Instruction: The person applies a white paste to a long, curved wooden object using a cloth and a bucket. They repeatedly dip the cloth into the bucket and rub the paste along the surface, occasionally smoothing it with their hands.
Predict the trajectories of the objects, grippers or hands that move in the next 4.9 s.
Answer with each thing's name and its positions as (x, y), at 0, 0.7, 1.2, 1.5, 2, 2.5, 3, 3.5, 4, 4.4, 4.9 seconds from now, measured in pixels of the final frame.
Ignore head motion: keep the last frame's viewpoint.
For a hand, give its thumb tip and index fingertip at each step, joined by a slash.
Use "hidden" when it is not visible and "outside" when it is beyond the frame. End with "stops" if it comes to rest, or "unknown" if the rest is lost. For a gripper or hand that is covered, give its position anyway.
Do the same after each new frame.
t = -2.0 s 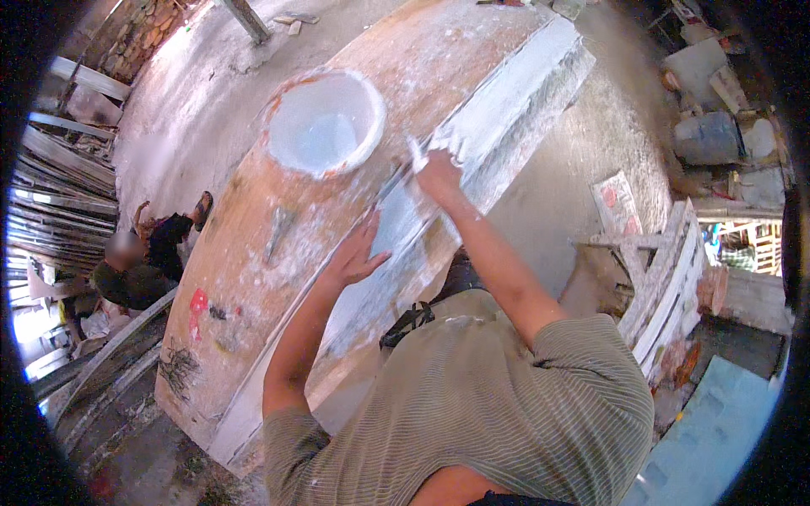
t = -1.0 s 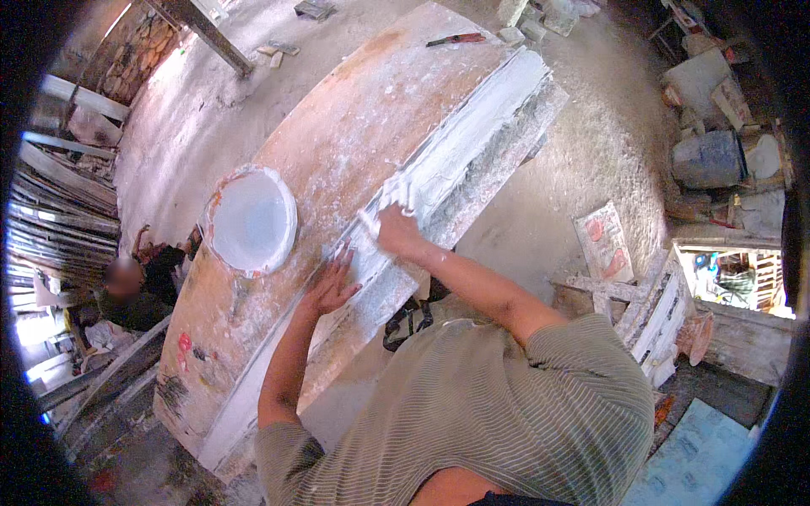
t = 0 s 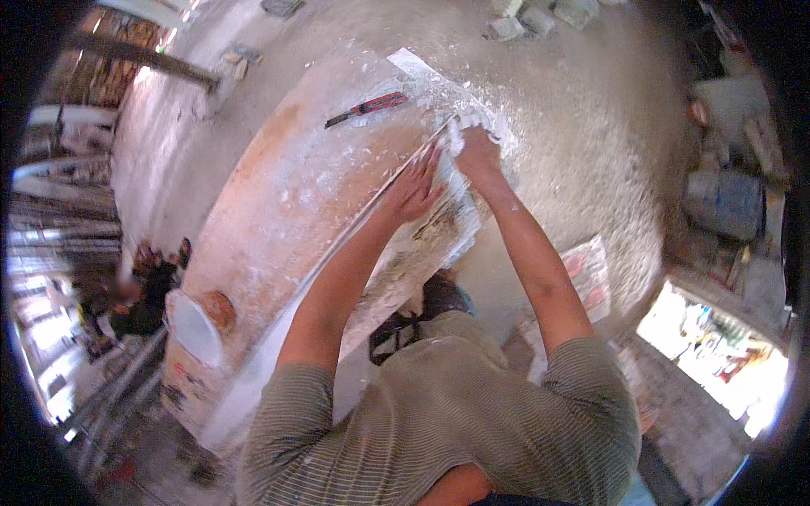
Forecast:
left hand: (445, 188)/(438, 149) (476, 141)/(463, 123) (388, 257)/(386, 231) (352, 288)/(349, 267) (304, 229)/(289, 229) (351, 217)/(341, 210) (346, 266)/(342, 261) (319, 310)/(312, 304) (271, 366)/(258, 366) (244, 409)/(235, 408) (226, 446)/(223, 444)
right hand: (456, 144)/(464, 127) (512, 128)/(512, 112) (459, 177)/(466, 163) (386, 265)/(382, 246) (465, 145)/(477, 135) (378, 216)/(359, 180) (474, 183)/(464, 177) (416, 216)/(411, 216) (295, 326)/(288, 329) (255, 373)/(250, 374) (227, 417)/(225, 416)

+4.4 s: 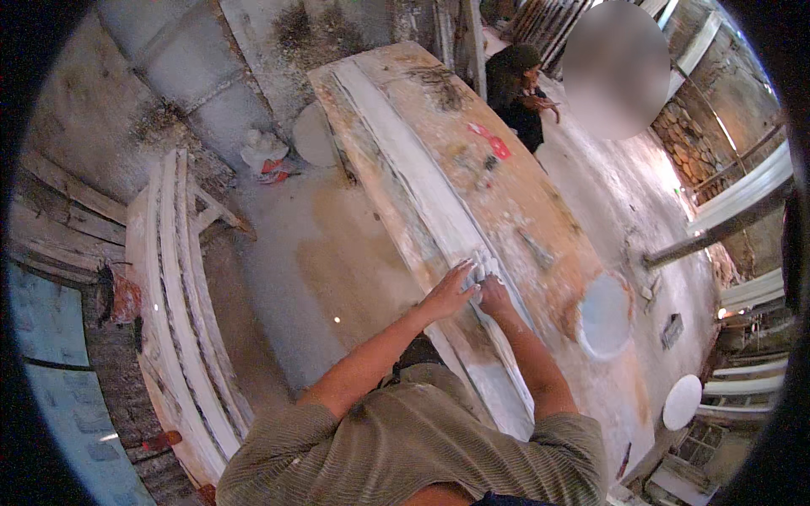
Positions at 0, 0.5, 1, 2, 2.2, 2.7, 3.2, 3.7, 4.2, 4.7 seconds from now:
left hand: (475, 288)/(471, 262) (363, 141)/(363, 132) (327, 85)/(327, 84) (346, 53)/(352, 53) (349, 50)/(355, 51) (352, 66)/(363, 67) (347, 81)/(358, 84) (336, 78)/(343, 83) (369, 121)/(382, 127) (376, 138)/(386, 146)
right hand: (481, 295)/(480, 284) (393, 162)/(393, 157) (350, 87)/(351, 87) (377, 110)/(387, 109) (367, 83)/(376, 84) (347, 74)/(352, 79) (339, 83)/(345, 87) (356, 116)/(366, 121) (399, 142)/(399, 161) (394, 166)/(401, 181)

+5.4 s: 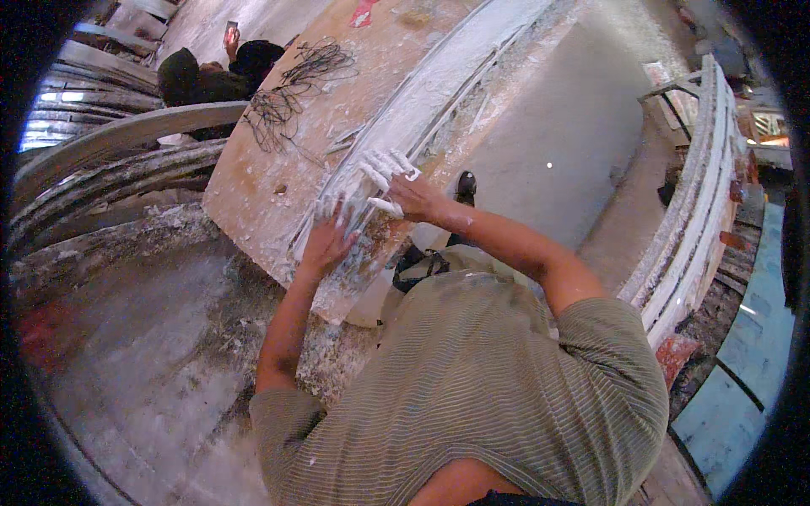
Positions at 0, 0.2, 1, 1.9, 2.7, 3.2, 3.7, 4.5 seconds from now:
left hand: (356, 230)/(357, 203) (384, 212)/(389, 187) (504, 42)/(504, 29) (484, 60)/(476, 45) (489, 75)/(489, 60) outside outside outside
right hand: (381, 187)/(370, 160) (417, 155)/(422, 131) (522, 15)/(528, 14) (505, 41)/(500, 21) (506, 47)/(513, 35) outside outside outside

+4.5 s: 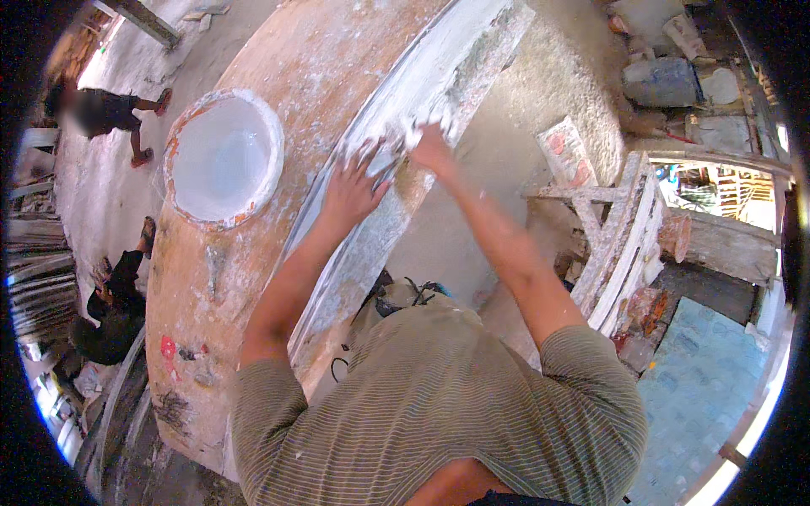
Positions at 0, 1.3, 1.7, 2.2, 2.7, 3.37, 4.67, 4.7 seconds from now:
left hand: (388, 183)/(389, 163) (433, 107)/(425, 98) (462, 51)/(459, 40) (445, 86)/(442, 69) (469, 48)/(468, 37) (454, 74)/(453, 60) (476, 38)/(473, 30) (477, 35)/(475, 27)
right hand: (400, 144)/(412, 128) (443, 84)/(442, 76) (468, 55)/(469, 51) (452, 61)/(451, 55) (481, 6)/(481, 2) (465, 53)/(471, 53) (486, 31)/(485, 33) (489, 27)/(488, 29)

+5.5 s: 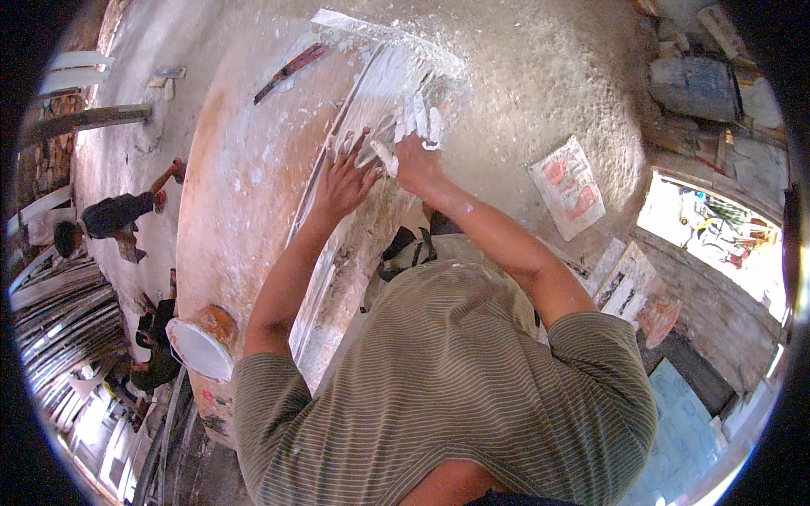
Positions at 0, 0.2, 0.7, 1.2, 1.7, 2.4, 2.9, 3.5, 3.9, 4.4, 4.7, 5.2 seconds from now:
left hand: (378, 173)/(377, 157) (391, 141)/(393, 122) (402, 116)/(402, 95) (432, 60)/(431, 33) (373, 103)/(357, 83) (318, 284)/(311, 285) (377, 280)/(371, 277) (369, 312)/(365, 307) (371, 319)/(366, 316) (359, 331)/(352, 327) (298, 343)/(292, 340) (306, 305)/(284, 286)
right hand: (396, 157)/(403, 145) (400, 118)/(412, 110) (416, 91)/(420, 74) (439, 45)/(437, 45) (413, 102)/(407, 80) (375, 173)/(363, 181) (378, 140)/(368, 148) (394, 108)/(376, 109) (316, 260)/(309, 275) (415, 85)/(407, 86) (379, 205)/(365, 198) (312, 259)/(314, 239)

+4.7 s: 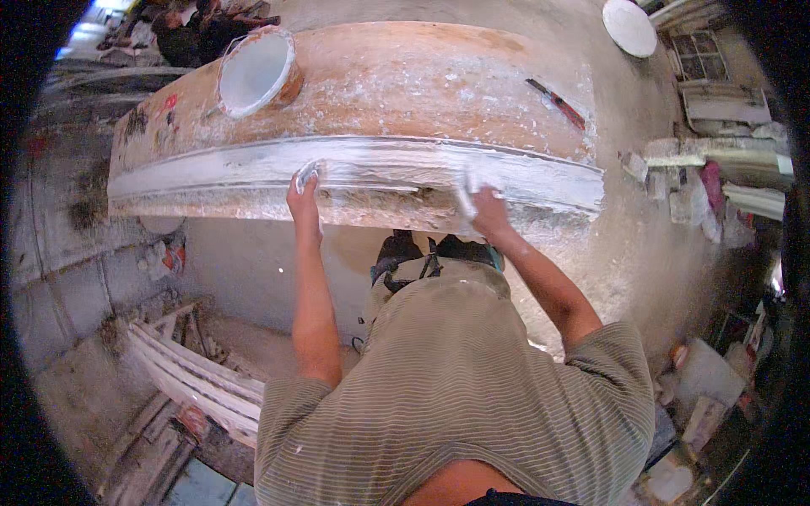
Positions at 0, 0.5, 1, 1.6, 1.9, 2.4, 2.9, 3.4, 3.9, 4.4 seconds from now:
left hand: (314, 180)/(310, 173) (355, 175)/(369, 147) (433, 185)/(457, 158) (418, 192)/(442, 173) (337, 192)/(355, 180) (414, 190)/(429, 186) (454, 183)/(471, 172) (386, 188)/(403, 169) (417, 192)/(433, 184) (449, 198)/(463, 192)
right hand: (470, 211)/(470, 197) (400, 167)/(416, 162) (573, 184)/(585, 186) (489, 187)/(508, 180) (408, 200)/(419, 178) (560, 210)/(575, 205) (528, 217)/(545, 202) (431, 220)/(440, 210) (492, 216)/(502, 212) (458, 209)/(484, 200)

